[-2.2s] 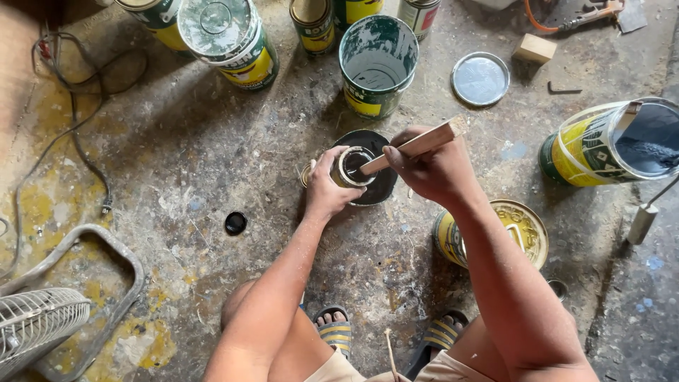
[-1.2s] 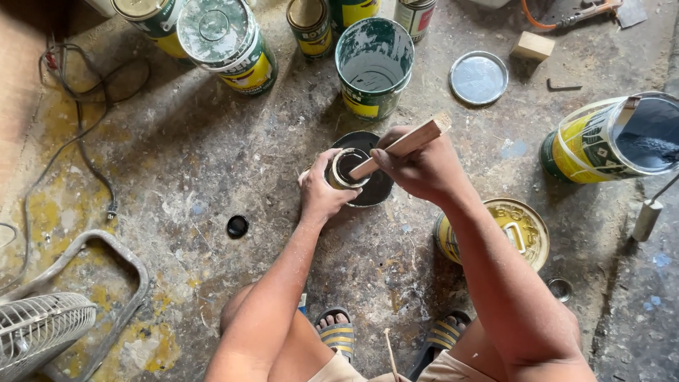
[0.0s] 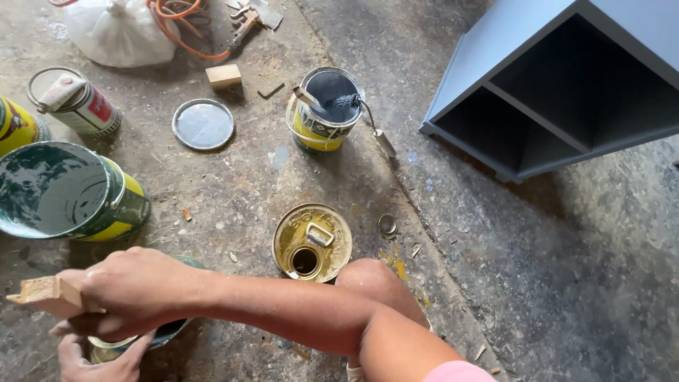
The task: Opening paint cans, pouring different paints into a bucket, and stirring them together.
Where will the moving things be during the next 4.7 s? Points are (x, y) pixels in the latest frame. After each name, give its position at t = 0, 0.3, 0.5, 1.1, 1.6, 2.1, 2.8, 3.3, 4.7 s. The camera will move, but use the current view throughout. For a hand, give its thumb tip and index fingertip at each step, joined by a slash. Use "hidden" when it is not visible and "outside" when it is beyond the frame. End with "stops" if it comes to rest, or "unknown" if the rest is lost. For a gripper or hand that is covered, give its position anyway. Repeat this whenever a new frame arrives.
wooden stirring stick: (58, 299) (59, 291) (54, 300) (79, 295) (80, 292) (76, 288) (73, 304) (73, 293) (73, 306)
small green and yellow paint can: (112, 348) (118, 346) (106, 351) (110, 335) stops
right hand: (67, 332)/(83, 299) (73, 320)/(82, 293) (83, 328)/(95, 300) (70, 329)/(70, 319) (72, 319)/(70, 314) (61, 314)/(67, 311) (60, 333)/(61, 328) (60, 322)/(63, 317) (52, 337)/(54, 333)

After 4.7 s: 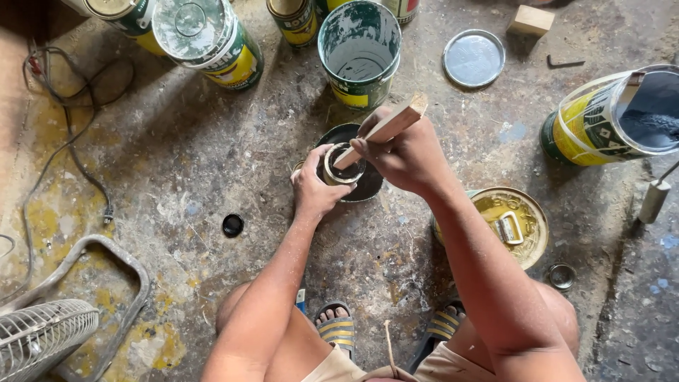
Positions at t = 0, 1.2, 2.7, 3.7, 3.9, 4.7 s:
wooden stirring stick: (381, 133) (382, 131) (389, 132) (388, 132) (385, 132) (403, 131)
right hand: (357, 142)/(359, 141) (362, 143)/(362, 142) (365, 144)/(368, 142) (363, 142)/(366, 143) (363, 135)/(364, 138) (382, 132)/(384, 128)

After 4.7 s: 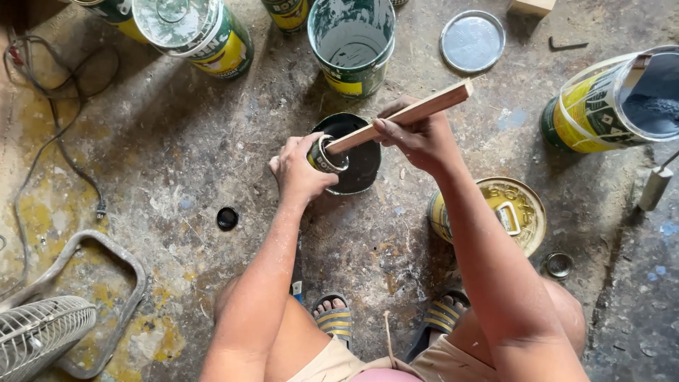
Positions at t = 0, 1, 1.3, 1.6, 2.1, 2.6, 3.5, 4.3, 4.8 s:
wooden stirring stick: (399, 118) (403, 118) (399, 125) (412, 120) (435, 121) (412, 126) (354, 162) (358, 170) (354, 144)
small green and yellow paint can: (327, 154) (320, 158) (319, 157) (322, 158) (320, 154) (327, 157) (319, 153) (311, 159) (315, 157)
left hand: (340, 177)/(322, 135) (330, 179)/(319, 137) (329, 180)/(317, 139) (329, 180)/(321, 138) (316, 176)/(316, 136) (315, 167)/(321, 142) (311, 144)/(314, 138) (294, 150)/(303, 141) (299, 153)/(309, 140)
right hand: (377, 120)/(379, 115) (392, 111)/(394, 116) (385, 121)/(388, 125) (401, 116)/(403, 120) (422, 117)/(424, 121) (395, 131)/(399, 122) (353, 163)/(348, 165) (357, 179)/(350, 173) (346, 148)/(342, 146)

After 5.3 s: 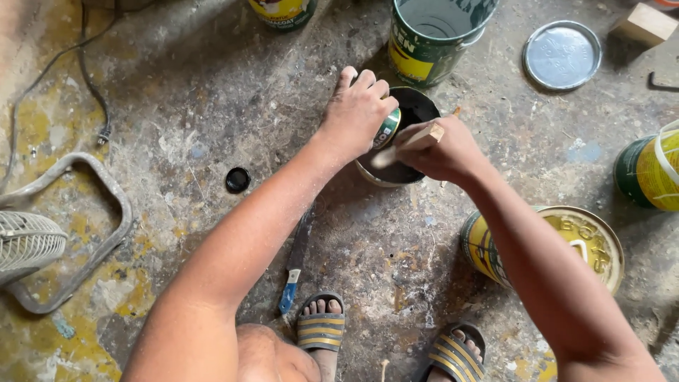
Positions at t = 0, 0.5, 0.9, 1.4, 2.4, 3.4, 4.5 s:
wooden stirring stick: (408, 146) (429, 126) (415, 149) (417, 133) (418, 133) (428, 108) (419, 131)
small green and yellow paint can: (384, 127) (385, 125) (386, 118) (381, 123) (364, 109) (374, 110) (345, 135)
left hand: (369, 113)/(384, 104) (375, 108)/(382, 111) (373, 102)/(385, 99) (358, 120)/(381, 105) (356, 130)/(366, 81) (344, 105)/(377, 91) (344, 151)/(350, 102)
right hand: (404, 155)/(394, 146) (431, 123)/(417, 121) (395, 155)/(396, 158) (409, 141)/(406, 137) (421, 124)/(402, 132) (433, 105)/(420, 114) (413, 139)/(405, 129)

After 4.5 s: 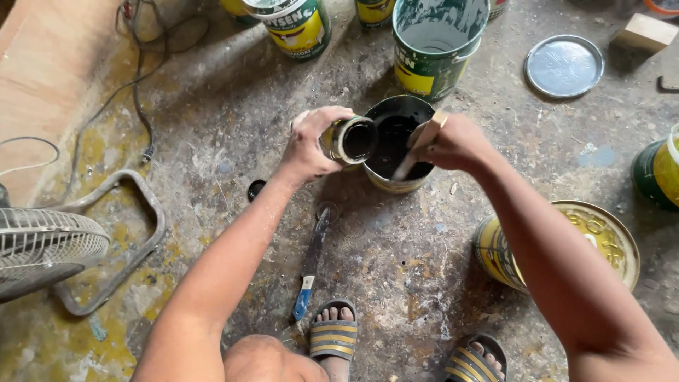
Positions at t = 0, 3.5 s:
wooden stirring stick: (420, 146) (465, 154)
small green and yellow paint can: (349, 140) (289, 137)
left hand: (351, 161)/(355, 117) (293, 228)/(294, 220)
right hand: (414, 153)/(408, 145) (483, 141)/(492, 132)

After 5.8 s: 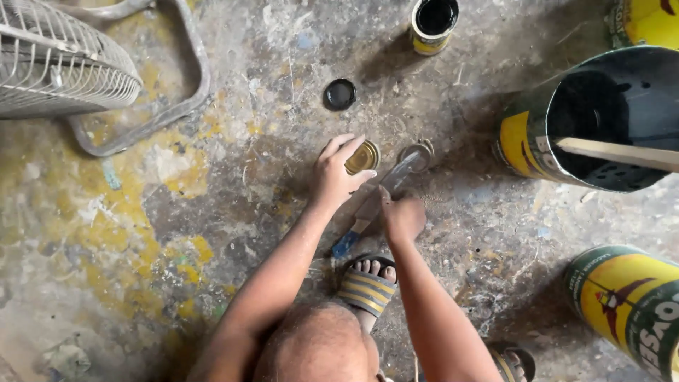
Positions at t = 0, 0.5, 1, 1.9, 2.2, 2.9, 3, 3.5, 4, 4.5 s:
wooden stirring stick: (621, 154) (621, 154) (621, 154) (621, 154) (621, 154) (621, 154) (621, 154) (621, 154) (621, 154) outside
small green and yellow paint can: (361, 158) (362, 158) (360, 160) (359, 159) (363, 160) (365, 162) (368, 161) (373, 167) (367, 168) (459, 100)
small gold can lid: (360, 157) (359, 157) (359, 158) (361, 162) (368, 161) (370, 165) (369, 168) (317, 152) (334, 162) (358, 177)
knife with blue handle: (373, 206) (436, 205) (437, 209) (445, 214) (447, 216) (414, 194) (416, 195) (449, 234) stops
left hand: (372, 176)/(364, 137) (372, 176)/(358, 135) (374, 175)/(354, 138) (368, 179)/(363, 138) (374, 179)/(360, 137) (372, 180)/(369, 149) (378, 178)/(364, 150) (350, 190)/(307, 148) (386, 185)/(356, 148) (449, 133)/(482, 61)
right hand: (379, 189)/(393, 201) (415, 172)/(419, 166) (400, 178)/(404, 163) (401, 180)/(403, 164) (409, 181)/(407, 162) (396, 185)/(401, 172) (402, 183)/(406, 171) (463, 198)/(472, 200) outside outside

